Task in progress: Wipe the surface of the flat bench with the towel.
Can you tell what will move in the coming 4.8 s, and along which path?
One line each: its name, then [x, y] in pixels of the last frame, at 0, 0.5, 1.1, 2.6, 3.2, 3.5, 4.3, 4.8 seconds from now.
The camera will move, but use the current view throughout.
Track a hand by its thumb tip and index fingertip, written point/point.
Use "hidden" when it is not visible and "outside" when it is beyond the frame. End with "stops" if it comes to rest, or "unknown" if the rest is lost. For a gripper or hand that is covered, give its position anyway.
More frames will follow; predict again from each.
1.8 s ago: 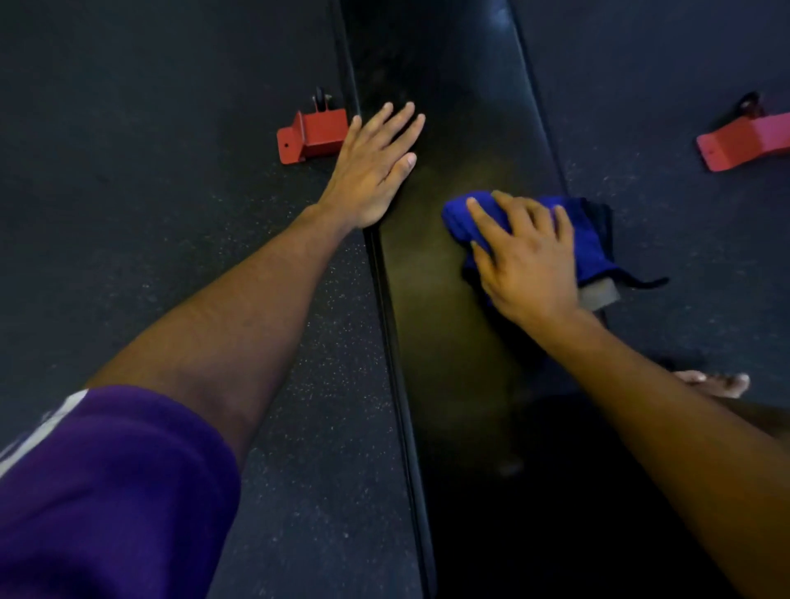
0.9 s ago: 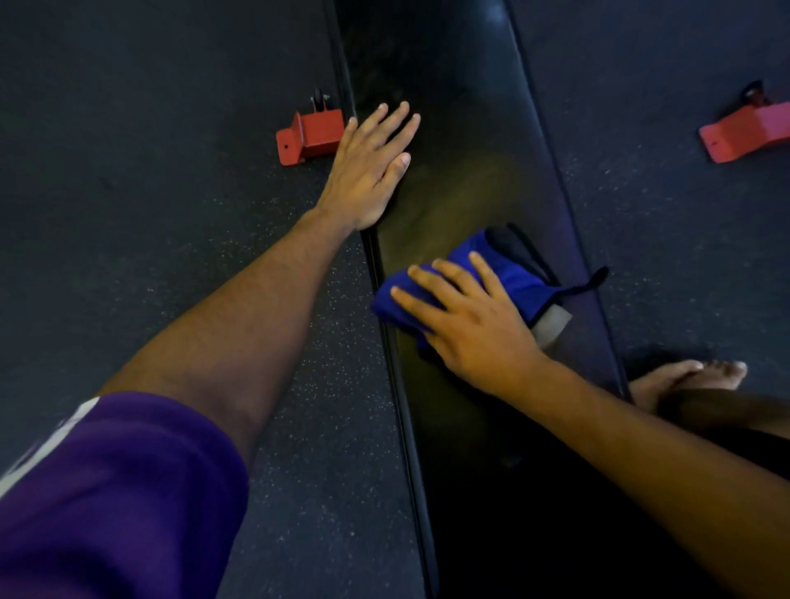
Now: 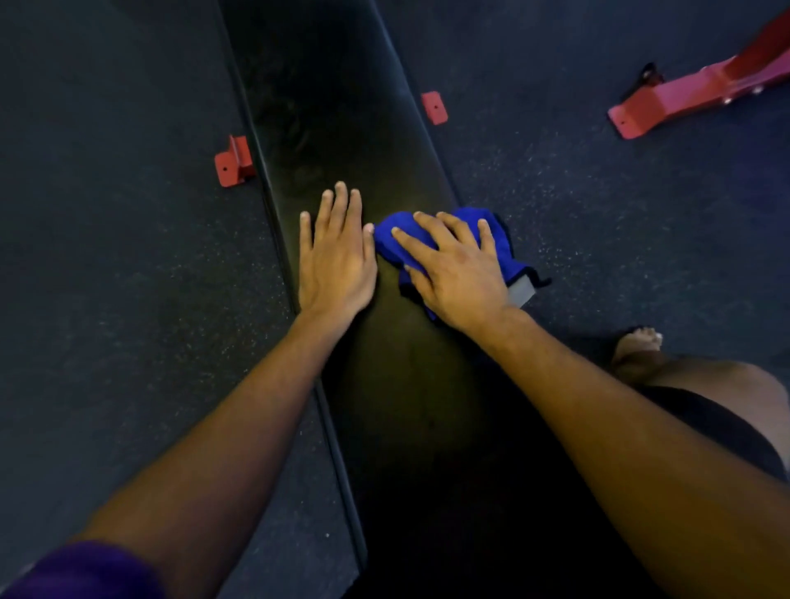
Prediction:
blue towel with black trim: [453, 251] [477, 279] [473, 287] [565, 519] [536, 452] outside outside outside
left hand: [361, 228]/[346, 195] [372, 227]/[357, 192] [366, 228]/[352, 193] [432, 516]/[388, 471] [426, 519]/[388, 473] [427, 519]/[389, 473] [432, 521]/[389, 476] [453, 519]/[393, 474]
right hand: [410, 270]/[398, 229] [447, 308]/[431, 261] [445, 319]/[429, 275] [539, 556]/[511, 495] [504, 481]/[483, 431] outside outside outside

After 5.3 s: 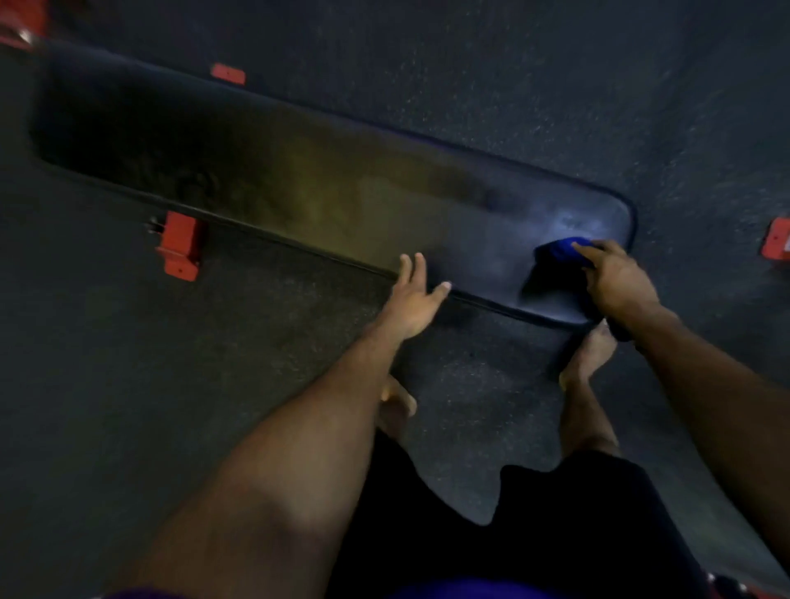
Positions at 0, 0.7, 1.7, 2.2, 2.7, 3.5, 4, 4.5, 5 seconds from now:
blue towel with black trim: [576, 257] [432, 264] [318, 225] [337, 224] [388, 216] [462, 283] [457, 280] [491, 301] [551, 275]
left hand: [432, 281]/[400, 252] [267, 256]/[268, 209] [282, 162]/[303, 131] [284, 162]/[305, 130] [289, 162]/[308, 127] [409, 186]/[435, 158] [410, 186]/[436, 158] [415, 190]/[438, 160] [500, 218]/[531, 193]
right hand: [583, 274]/[573, 248] [436, 276]/[441, 246] [297, 227]/[312, 197] [312, 223]/[325, 194] [360, 209]/[377, 182] [442, 275]/[466, 256] [434, 273]/[452, 244] [467, 291]/[481, 261] [524, 249]/[547, 224]

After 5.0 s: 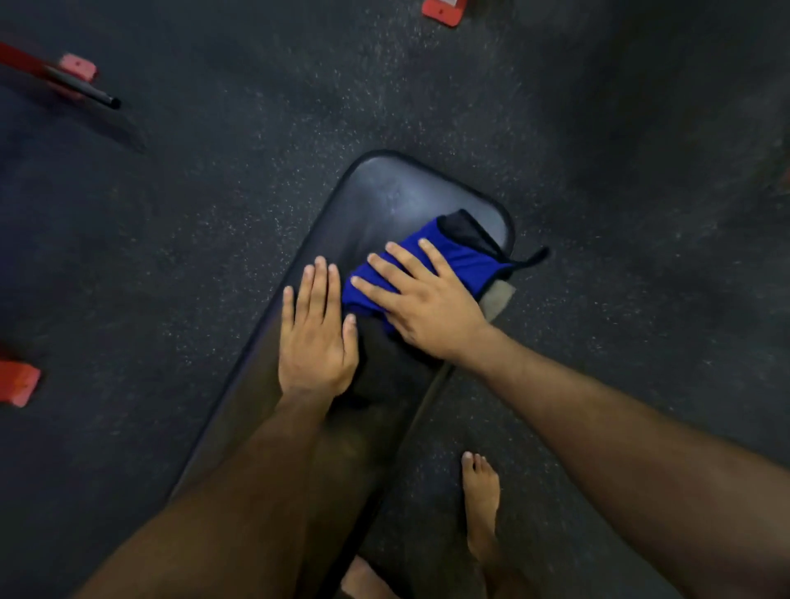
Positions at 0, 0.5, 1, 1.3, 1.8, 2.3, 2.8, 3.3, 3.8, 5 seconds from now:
blue towel with black trim: [434, 266] [440, 262] [477, 296] [436, 188] [489, 279] outside hidden hidden outside outside
left hand: [345, 317]/[323, 272] [345, 316]/[322, 270] [345, 315]/[321, 269] [347, 314]/[323, 269] [347, 321]/[324, 272] [284, 448]/[256, 373] outside outside outside outside
right hand: [392, 294]/[366, 260] [396, 300]/[371, 261] [446, 320]/[427, 275] [392, 218]/[376, 185] [496, 291]/[498, 260] [450, 579]/[449, 529] unknown

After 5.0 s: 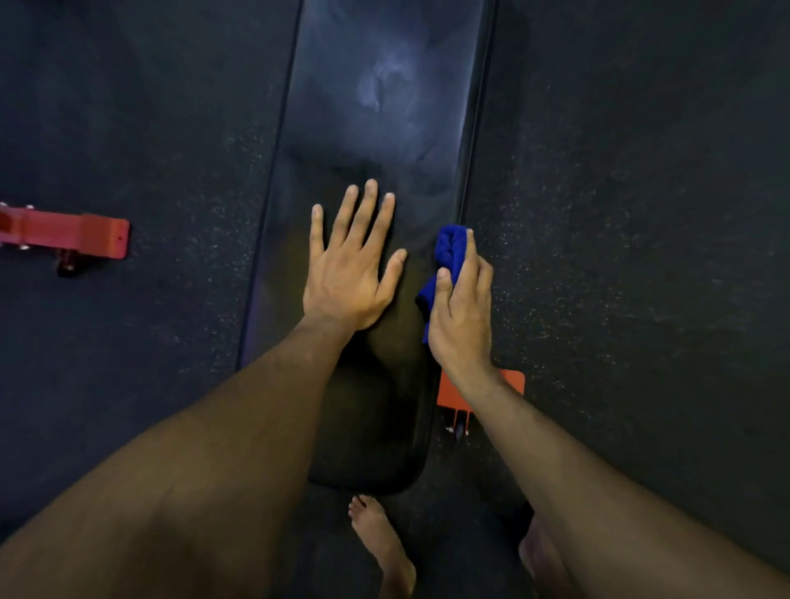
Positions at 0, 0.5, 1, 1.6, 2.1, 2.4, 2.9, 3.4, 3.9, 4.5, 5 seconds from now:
blue towel with black trim: [444, 272] [461, 229] [472, 124] [484, 141] [468, 52] [470, 47] outside [480, 41] [488, 2] outside outside
left hand: [397, 249]/[382, 196] [394, 252]/[380, 198] [393, 253]/[380, 195] [392, 255]/[379, 198] [399, 189]/[384, 168] [422, 42]/[409, 0] [424, 47]/outside [424, 46]/outside [423, 48]/outside outside outside
right hand: [447, 258]/[472, 222] [454, 224]/[480, 194] [468, 106]/[506, 82] [480, 113]/[523, 70] [450, 52]/[494, 13] [453, 55]/[490, 20] outside [467, 16]/outside outside outside outside

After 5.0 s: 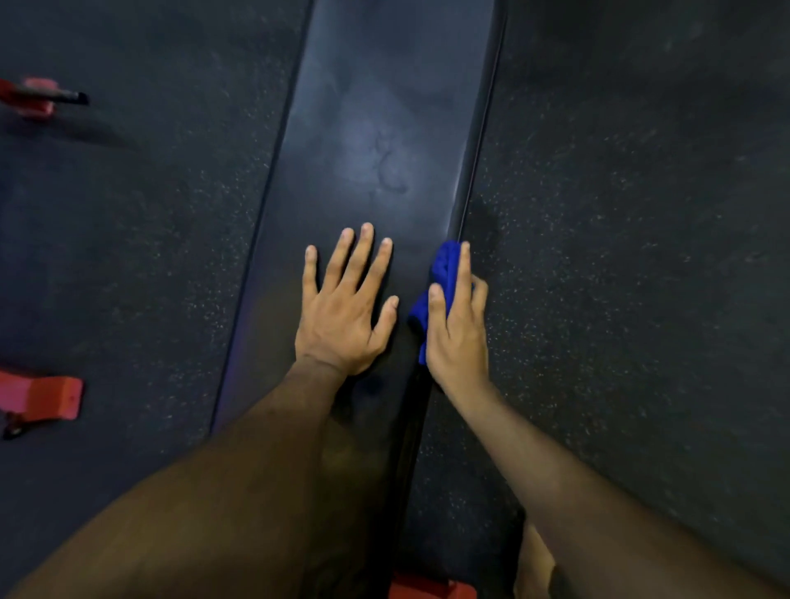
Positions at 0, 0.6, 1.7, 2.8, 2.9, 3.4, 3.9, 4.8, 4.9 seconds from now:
blue towel with black trim: [437, 294] [440, 304] [499, 237] [485, 82] [497, 35] [485, 87] [495, 52] outside outside
left hand: [388, 296]/[378, 240] [386, 297]/[377, 239] [388, 293]/[376, 235] [420, 90]/[405, 35] [421, 91]/[406, 35] [421, 90]/[407, 35] [421, 88]/[407, 34] [417, 76]/[375, 26] [420, 73]/[373, 24]
right hand: [438, 275]/[470, 232] [436, 285]/[464, 242] [483, 196]/[500, 159] [489, 42]/[513, 28] outside [483, 58]/[510, 39] [491, 32]/[515, 6] outside outside

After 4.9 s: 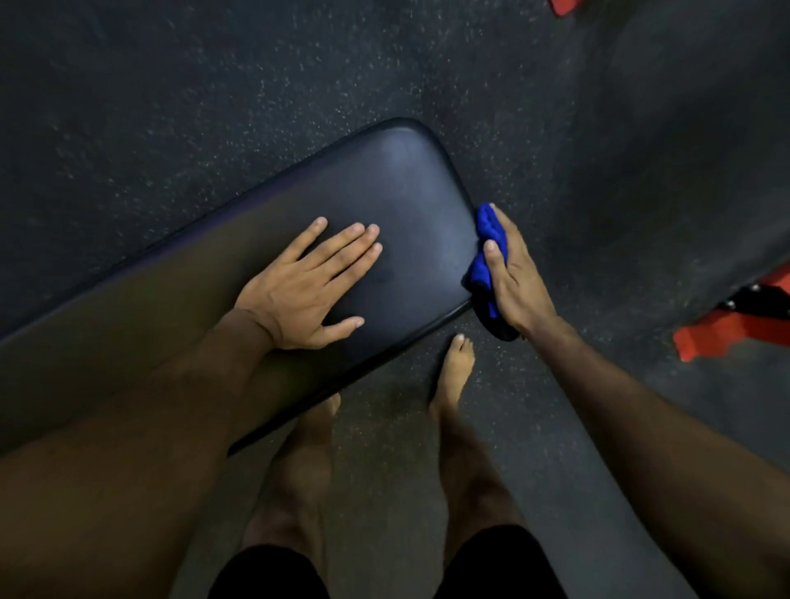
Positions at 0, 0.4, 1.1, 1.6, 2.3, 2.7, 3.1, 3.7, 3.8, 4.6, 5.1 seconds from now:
blue towel with black trim: [488, 267] [485, 243] [488, 239] [446, 161] [429, 83] [386, 98] [400, 114] [266, 189] [275, 186] [257, 196] [303, 166]
left hand: [361, 310]/[371, 235] [376, 241]/[333, 186] [373, 240]/[330, 184] [370, 240]/[329, 183] [364, 241]/[326, 184] [358, 237]/[313, 187] [306, 259]/[247, 273] [304, 260]/[244, 273] stops
right hand: [490, 241]/[493, 209] [483, 234]/[485, 194] [476, 213]/[472, 177] [439, 132]/[423, 101] [386, 48]/[369, 38] [356, 96]/[332, 94] [388, 121]/[338, 110] [254, 194]/[201, 187] [268, 192]/[209, 187] [248, 199]/[195, 198] [279, 175]/[238, 174]

